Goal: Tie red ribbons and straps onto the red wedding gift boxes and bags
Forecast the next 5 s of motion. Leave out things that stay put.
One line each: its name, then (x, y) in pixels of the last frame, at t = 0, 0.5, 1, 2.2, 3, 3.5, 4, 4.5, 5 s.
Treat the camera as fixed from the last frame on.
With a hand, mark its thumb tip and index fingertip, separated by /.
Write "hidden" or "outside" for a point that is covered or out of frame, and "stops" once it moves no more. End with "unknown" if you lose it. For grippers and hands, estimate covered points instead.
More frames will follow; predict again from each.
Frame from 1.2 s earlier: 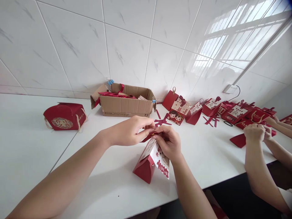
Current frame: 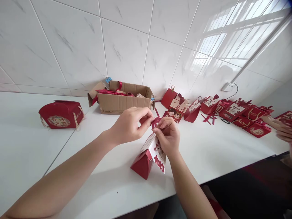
triangular red gift box with illustrated white flap: (149, 156) (149, 156) (149, 156) (143, 145) (153, 137) (153, 136) (153, 135) (150, 133) (150, 134)
short dark red strap: (155, 122) (158, 125) (155, 125) (148, 125) (166, 116) (167, 117) (184, 113) (158, 127) (157, 127)
left hand: (153, 120)/(150, 125) (154, 125)/(152, 131) (154, 121)/(151, 127) (144, 126)/(142, 130) (154, 128)/(151, 123) (155, 128)/(156, 124) (156, 124)/(153, 123) (153, 121)/(150, 122) (152, 123)/(150, 124)
right hand: (154, 128)/(161, 129) (157, 128)/(156, 134) (157, 131)/(155, 131) (154, 126)/(153, 124) (172, 116)/(174, 118) (173, 116)/(175, 118) (190, 115)/(191, 116) (159, 123)/(158, 123) (159, 122)/(157, 123)

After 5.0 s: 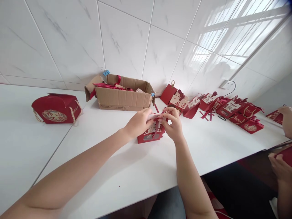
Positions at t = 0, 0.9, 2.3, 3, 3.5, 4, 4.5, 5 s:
triangular red gift box with illustrated white flap: (151, 130) (151, 132) (149, 135) (149, 133) (149, 127) (146, 131) (148, 128) (146, 131)
short dark red strap: (158, 123) (157, 118) (150, 115) (150, 115) (146, 120) (145, 124) (148, 123) (145, 119)
left hand: (154, 119)/(151, 120) (154, 123)/(154, 118) (148, 105)/(149, 113) (151, 112)/(152, 110) (146, 118)/(155, 117) (144, 124)/(157, 126) (149, 128)/(154, 126) (150, 123)/(150, 122)
right hand: (160, 118)/(158, 118) (158, 119)/(160, 115) (155, 122)/(160, 120) (154, 123)/(155, 123) (155, 127)/(161, 131) (152, 131)/(159, 136) (153, 127)/(160, 132) (150, 125)/(153, 121)

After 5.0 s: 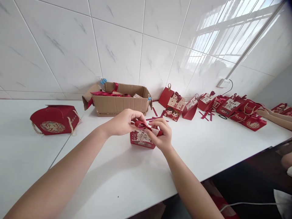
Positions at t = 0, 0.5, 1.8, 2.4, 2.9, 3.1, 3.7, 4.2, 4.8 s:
triangular red gift box with illustrated white flap: (143, 136) (144, 134) (145, 132) (146, 133) (146, 142) (145, 142) (144, 141) (144, 140) (143, 139)
short dark red strap: (141, 124) (139, 124) (143, 123) (147, 118) stops
left hand: (146, 129)/(146, 127) (144, 127)/(145, 128) (143, 124)/(149, 124) (149, 123)/(150, 119) (150, 121)/(149, 119) (151, 119)/(149, 118) (152, 120)/(151, 121) (154, 121)/(153, 121) (152, 117)/(153, 119)
right hand: (147, 130)/(149, 126) (145, 130)/(145, 126) (148, 125)/(148, 123) (150, 124)/(152, 124) (148, 126)/(150, 124) (147, 128)/(150, 125) stops

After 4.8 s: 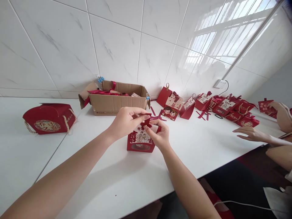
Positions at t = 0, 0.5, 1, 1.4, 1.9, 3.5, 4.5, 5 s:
triangular red gift box with illustrated white flap: (141, 137) (142, 136) (141, 136) (141, 137) (141, 137) (190, 118) (189, 118) (189, 116)
short dark red strap: (146, 119) (147, 116) (147, 117) (147, 117) (148, 117) (202, 106) (193, 105) (193, 104)
rounded red gift box with gold emblem and rope handles: (49, 119) (49, 119) (49, 119) (49, 119) (49, 119) (49, 119) (48, 113) (133, 132)
left hand: (150, 116)/(151, 118) (144, 105)/(147, 107) (144, 122)/(142, 121) (144, 122)/(141, 122) (142, 125)/(141, 121) (133, 125)/(132, 120) (65, 119)/(14, 102) (122, 128)/(113, 111)
right hand: (145, 127)/(148, 126) (146, 125)/(150, 120) (146, 125)/(150, 118) (146, 125)/(149, 117) (146, 125)/(150, 116) (184, 124)/(194, 122) (186, 127)/(195, 123) (187, 127)/(194, 123)

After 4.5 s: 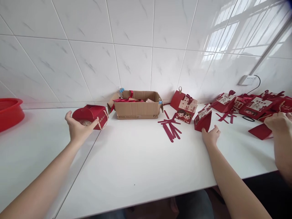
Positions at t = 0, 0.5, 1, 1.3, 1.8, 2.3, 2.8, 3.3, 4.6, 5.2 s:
rounded red gift box with gold emblem and rope handles: (91, 117) (148, 132) (149, 132) (149, 132) (149, 132) (149, 132) (149, 132) (149, 132) (150, 129) (151, 129)
long red satin ribbon: hidden hidden (114, 103) (114, 103) (127, 79) (132, 138) (129, 142) (156, 152) (176, 145) (176, 145)
left hand: (100, 120)/(75, 110) (139, 128)/(132, 114) (115, 110)/(113, 102) (113, 104)/(109, 105) (113, 72)/(112, 73) (132, 113)/(130, 117) (139, 125)/(137, 132) (153, 128)/(150, 128) (149, 130)/(145, 120) (149, 131)/(145, 120)
right hand: (202, 129)/(214, 125) (203, 129)/(213, 125) (203, 128)/(212, 125) (203, 128)/(212, 125) (204, 127)/(212, 125) (209, 129)/(214, 127) (192, 121)/(189, 117) (169, 128)/(172, 139) (156, 121)/(163, 125) (154, 120)/(157, 118)

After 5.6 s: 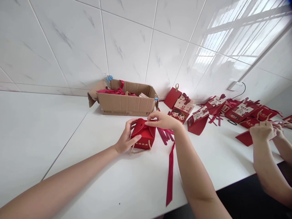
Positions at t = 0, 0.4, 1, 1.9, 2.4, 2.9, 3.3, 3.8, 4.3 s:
rounded red gift box with gold emblem and rope handles: (143, 134) (143, 135) (143, 137) stops
long red satin ribbon: (172, 152) (158, 143) (159, 138) (156, 137) (157, 138) (145, 125) (139, 121) (136, 120) (138, 121)
left hand: (141, 135)/(138, 121) (140, 134)/(139, 121) (136, 128)/(136, 120) (133, 127)/(136, 120) (130, 119)/(134, 128) (123, 92)/(121, 99) (93, 60)/(96, 71) (86, 54)/(91, 63) (113, 72)/(120, 66)
right hand: (146, 124)/(148, 125) (184, 96)/(175, 101) (152, 109)/(153, 108) (140, 119)/(142, 118) (137, 122)/(140, 120) (150, 113)/(151, 112) (161, 139)/(163, 133) (169, 122)/(166, 118) (170, 111)/(168, 110)

